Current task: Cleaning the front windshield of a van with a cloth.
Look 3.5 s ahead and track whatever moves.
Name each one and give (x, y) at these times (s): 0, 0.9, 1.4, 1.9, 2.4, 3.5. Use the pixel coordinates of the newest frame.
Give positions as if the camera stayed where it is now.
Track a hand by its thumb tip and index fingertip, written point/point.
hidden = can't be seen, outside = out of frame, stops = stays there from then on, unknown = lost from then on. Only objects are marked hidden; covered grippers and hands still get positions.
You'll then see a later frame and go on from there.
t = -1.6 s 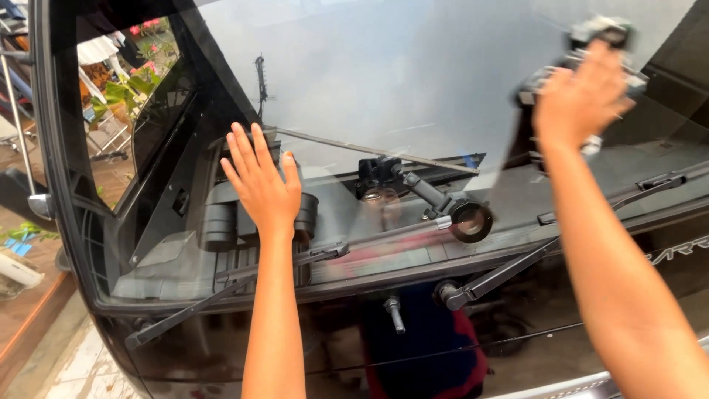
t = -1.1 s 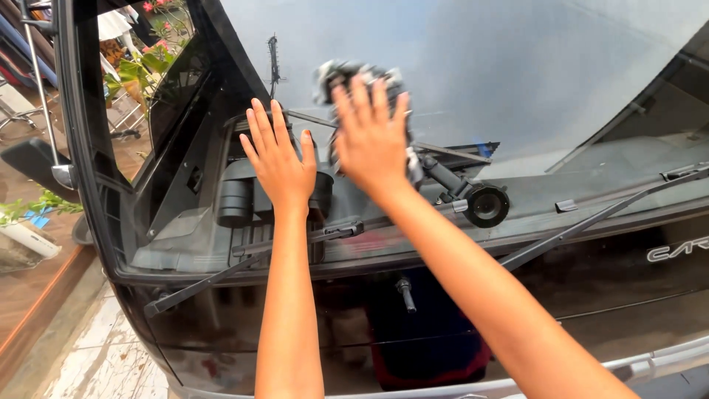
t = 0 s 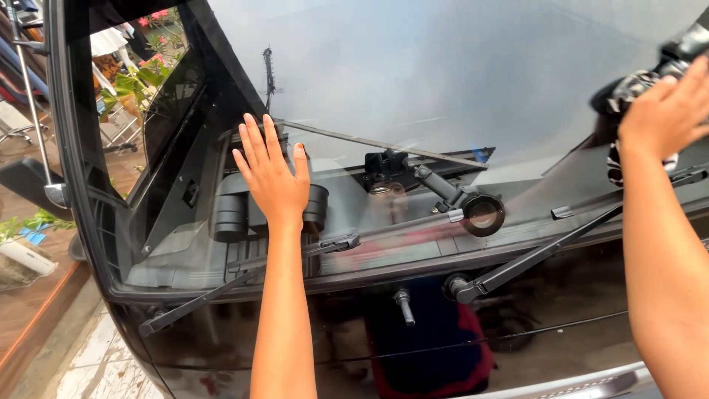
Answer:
black and white patterned cloth: (656, 109) (344, 162) (551, 82) (628, 102) (343, 167) (657, 111)
right hand: (665, 78)/(701, 54) (322, 173)/(314, 135) (532, 69)/(557, 24) (612, 82)/(656, 55) (323, 180)/(315, 140) (674, 86)/(697, 81)

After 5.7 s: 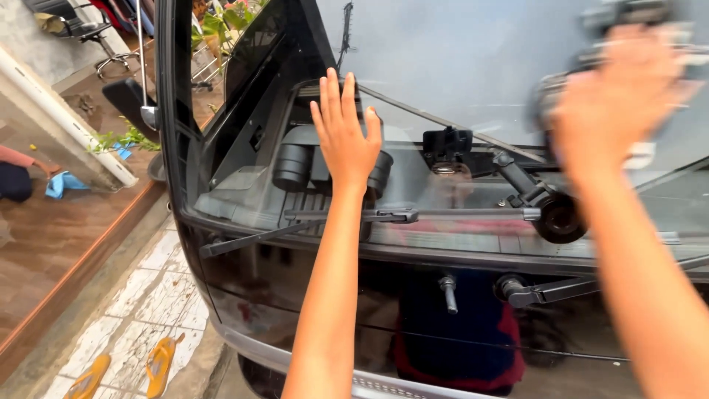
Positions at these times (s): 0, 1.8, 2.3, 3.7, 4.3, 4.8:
black and white patterned cloth: (615, 86) (700, 126) (417, 148) (573, 80) (484, 128) (591, 115)
left hand: (367, 109)/(348, 74) (385, 115)/(360, 78) (372, 111)/(364, 78) (383, 109)/(361, 74) (372, 117)/(361, 74) (373, 118)/(361, 78)
right hand: (588, 79)/(631, 31) (661, 91)/outside (386, 165)/(377, 132) (550, 86)/(562, 45) (451, 141)/(440, 105) unknown

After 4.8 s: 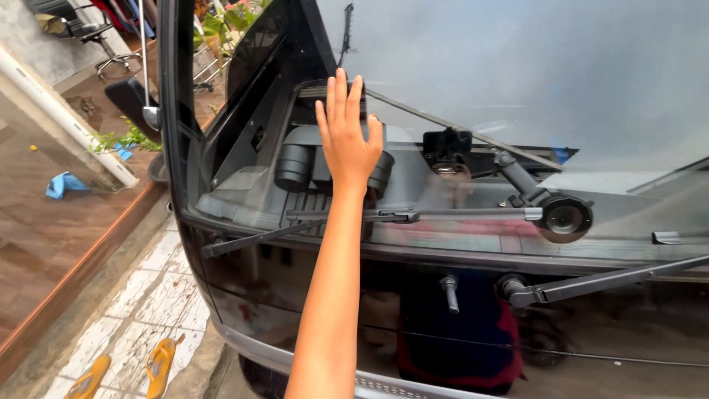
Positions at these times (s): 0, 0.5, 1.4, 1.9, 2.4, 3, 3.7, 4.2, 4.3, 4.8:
black and white patterned cloth: (585, 115) (692, 102) (483, 99) (573, 103) (680, 107) (429, 139) (547, 107) (659, 77) (552, 83) (483, 115)

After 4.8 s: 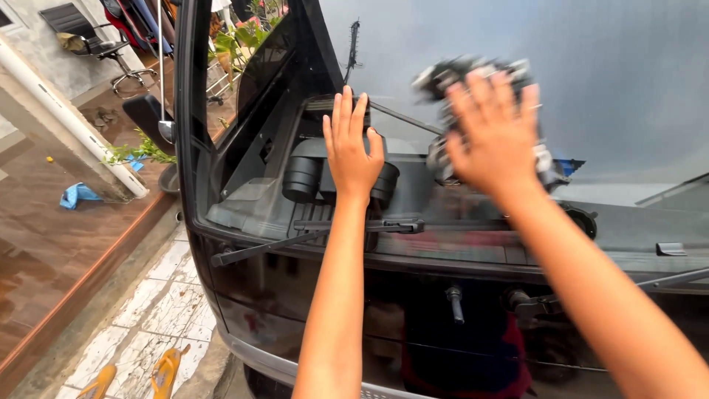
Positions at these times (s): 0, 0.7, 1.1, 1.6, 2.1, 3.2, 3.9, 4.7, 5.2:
black and white patterned cloth: (487, 124) outside (528, 116) (525, 107) outside (454, 89) outside outside (687, 72)
left hand: (370, 130)/(363, 94) (366, 132)/(361, 98) (363, 135)/(358, 100) (361, 135)/(357, 102) (356, 135)/(352, 102) (361, 136)/(354, 103) (584, 101)/(577, 49) (567, 88)/(547, 39) (566, 89)/(552, 41)
right hand: (454, 135)/(458, 89) outside (505, 124)/(519, 83) (500, 113)/(512, 65) outside (425, 97)/(426, 54) outside outside (642, 83)/(668, 27)

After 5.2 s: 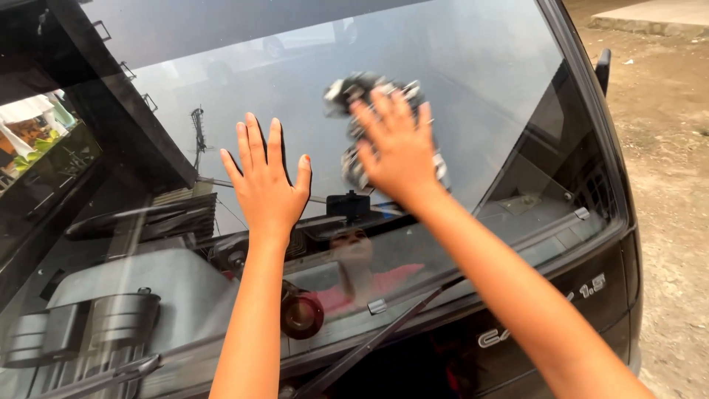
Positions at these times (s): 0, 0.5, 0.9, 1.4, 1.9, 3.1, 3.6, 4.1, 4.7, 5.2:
black and white patterned cloth: (388, 133) (550, 87) (511, 159) (358, 139) (452, 47) (342, 115) (448, 30) (546, 131) (341, 172) (395, 58)
right hand: (363, 145)/(359, 101) (529, 70)/(551, 40) (485, 158)/(503, 123) (330, 149)/(322, 109) (433, 43)/(446, 7) (316, 124)/(305, 86) (427, 16)/outside (527, 119)/(552, 90) (317, 182)/(303, 142) (375, 43)/(370, 11)

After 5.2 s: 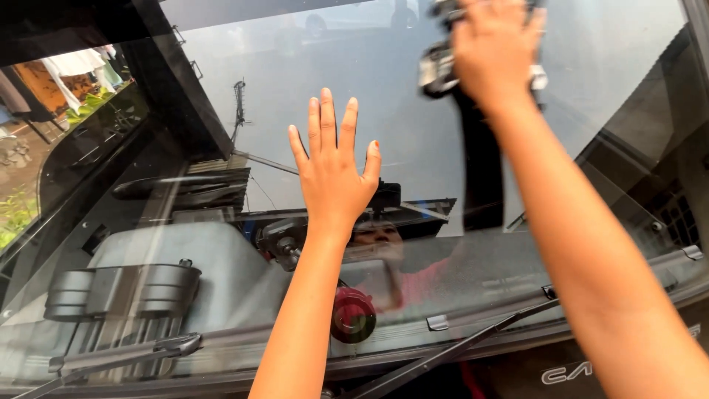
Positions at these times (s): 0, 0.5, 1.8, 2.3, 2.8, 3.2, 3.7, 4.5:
black and white patterned cloth: (485, 47) (631, 135) (620, 58) (570, 190) (433, 138) (578, 58) (628, 177) (454, 80)
right hand: (466, 28)/outside (602, 118)/(640, 78) (610, 28)/outside (548, 178)/(569, 138) (399, 136)/(391, 92) (564, 32)/outside (605, 162)/(636, 126) (430, 76)/(429, 32)

